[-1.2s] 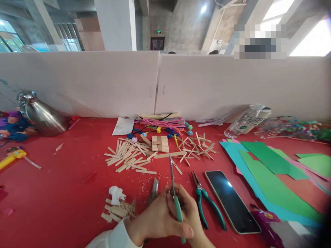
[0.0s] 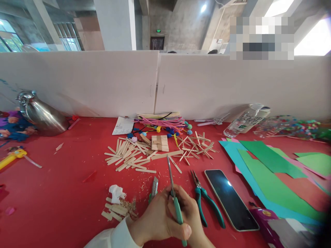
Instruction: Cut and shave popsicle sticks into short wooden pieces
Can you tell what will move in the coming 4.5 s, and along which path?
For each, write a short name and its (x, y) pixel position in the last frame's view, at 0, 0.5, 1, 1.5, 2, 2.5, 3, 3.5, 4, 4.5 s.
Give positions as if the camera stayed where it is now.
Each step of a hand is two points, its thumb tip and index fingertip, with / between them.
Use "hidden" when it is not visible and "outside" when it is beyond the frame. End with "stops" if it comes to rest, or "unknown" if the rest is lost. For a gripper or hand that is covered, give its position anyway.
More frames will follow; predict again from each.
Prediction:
scissors with mint green handles: (174, 196) (174, 196) (169, 198) (162, 203) (161, 204) (159, 206) (163, 203) stops
wide wooden popsicle stick: (167, 154) (167, 155) (158, 158) (149, 163) stops
left hand: (189, 236)/(182, 204) (192, 237)/(183, 206) (154, 178)/(158, 170) (142, 164)/(140, 178) (141, 162)/(141, 177) (140, 162)/(144, 174) stops
right hand: (167, 202)/(166, 194) (168, 202)/(166, 196) (164, 208)/(161, 200) (154, 213)/(156, 210) (159, 221)/(151, 202) (158, 219)/(151, 209) (163, 215)/(150, 200) (159, 217)/(151, 214) (160, 216)/(154, 217) (161, 215)/(153, 216)

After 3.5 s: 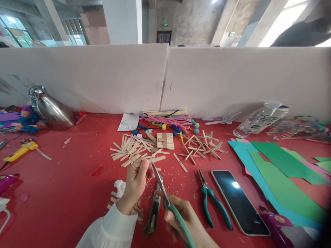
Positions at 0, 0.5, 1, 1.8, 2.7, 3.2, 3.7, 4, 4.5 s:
scissors with mint green handles: (168, 201) (168, 201) (168, 201) (175, 194) (182, 193) (185, 198) stops
wide wooden popsicle stick: (154, 160) (154, 159) (154, 159) (162, 154) (180, 154) (184, 159) (185, 156) (183, 156) (181, 155)
left hand: (146, 159)/(151, 172) (147, 158)/(152, 172) (148, 158)/(152, 173) (172, 186)/(167, 170) (201, 240)/(193, 200) (184, 208)/(183, 192) (186, 209)/(191, 200) (197, 242)/(190, 200) (196, 244)/(190, 208)
right hand: (165, 214)/(156, 210) (166, 214)/(159, 214) (167, 212)/(158, 212) (163, 200)/(162, 191) (172, 195)/(172, 190) (175, 199)/(173, 198) (173, 195)/(173, 193) stops

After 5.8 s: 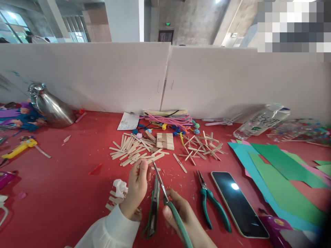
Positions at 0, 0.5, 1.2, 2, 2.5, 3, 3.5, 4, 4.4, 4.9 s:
scissors with mint green handles: (167, 200) (168, 202) (169, 200) (169, 200) (169, 200) (172, 197) (178, 195) (179, 198) (177, 196) (169, 203)
wide wooden popsicle stick: (153, 159) (151, 159) (153, 160) (153, 160) (153, 160) (156, 158) (171, 155) (172, 158) (170, 156) (156, 162)
left hand: (145, 160)/(149, 170) (141, 158)/(146, 170) (145, 160)/(147, 173) (145, 161)/(148, 172) (146, 160)/(149, 173) (161, 171)/(160, 170) (200, 242)/(187, 200) (196, 242)/(185, 210) (200, 243)/(188, 205) (147, 163)/(145, 175)
right hand: (163, 206)/(159, 202) (170, 213)/(159, 205) (165, 211)/(160, 206) (165, 209)/(161, 205) (163, 212)/(161, 206) (160, 207)/(164, 201) (172, 200)/(171, 193) (172, 203)/(172, 199) (172, 203)/(171, 196) (167, 211)/(163, 208)

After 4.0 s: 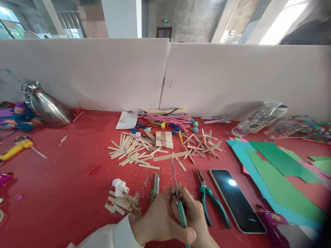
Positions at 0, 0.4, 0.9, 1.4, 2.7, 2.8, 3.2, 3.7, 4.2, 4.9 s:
scissors with mint green handles: (178, 197) (177, 195) (168, 202) (169, 198) (167, 199) (166, 199) (165, 201) (165, 200) (168, 199) (167, 187)
wide wooden popsicle stick: (171, 156) (169, 155) (155, 162) (154, 161) (153, 162) (152, 161) (152, 161) (151, 161) (151, 162) (150, 157)
left hand: (196, 241)/(185, 209) (199, 241)/(187, 203) (146, 162)/(144, 175) (147, 161)/(144, 174) (148, 163)/(147, 171) (147, 162)/(146, 171) (146, 162)/(144, 173) (147, 162)/(144, 173) (147, 163)/(144, 174) (144, 159)/(143, 169)
right hand: (171, 201)/(171, 198) (172, 202)/(170, 194) (167, 210)/(163, 207) (167, 205)/(165, 199) (158, 203)/(162, 204) (157, 204)/(161, 204) (155, 210)/(160, 206) (154, 208)/(161, 208) (161, 204)/(165, 205) (169, 195)/(165, 190)

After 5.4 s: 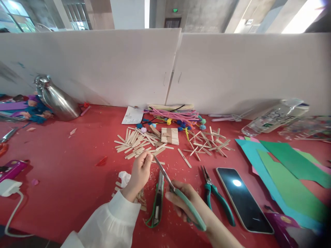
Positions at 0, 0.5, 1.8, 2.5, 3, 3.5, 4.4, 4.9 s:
scissors with mint green handles: (173, 188) (173, 190) (172, 188) (173, 188) (173, 189) (173, 178) (172, 163) (184, 172)
wide wooden popsicle stick: (157, 153) (156, 154) (157, 152) (157, 152) (156, 153) (181, 180) (174, 172) (153, 152)
left hand: (152, 154)/(150, 164) (151, 154)/(150, 165) (151, 153)/(150, 162) (151, 153)/(150, 163) (152, 155)/(151, 164) (177, 174)/(173, 186) (171, 172)/(167, 180) (153, 153)/(153, 162)
right hand: (164, 192)/(169, 197) (166, 192)/(169, 196) (165, 200)/(164, 190) (169, 205)/(164, 186) (171, 208)/(166, 182) unknown

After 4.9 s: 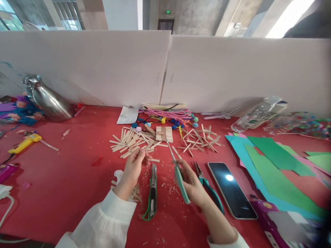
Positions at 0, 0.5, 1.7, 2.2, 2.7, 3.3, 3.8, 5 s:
scissors with mint green handles: (176, 167) (164, 182) (168, 183) (168, 177) (171, 184) (170, 184) (169, 186) (168, 172)
wide wooden popsicle stick: (147, 149) (146, 147) (151, 151) (150, 150) (151, 151) (151, 151) (150, 153) (137, 143)
left hand: (147, 151)/(148, 159) (141, 149)/(142, 158) (147, 153)/(145, 162) (147, 154)/(144, 163) (148, 154)/(145, 162) (148, 153)/(145, 163) (146, 156)/(147, 162) (139, 149)/(141, 157)
right hand: (171, 176)/(172, 165) (161, 194)/(160, 184) (164, 189)/(168, 190) (172, 185)/(167, 180) (167, 191)/(166, 190) (165, 191)/(165, 191) (166, 191)/(168, 193) (161, 180)/(167, 173)

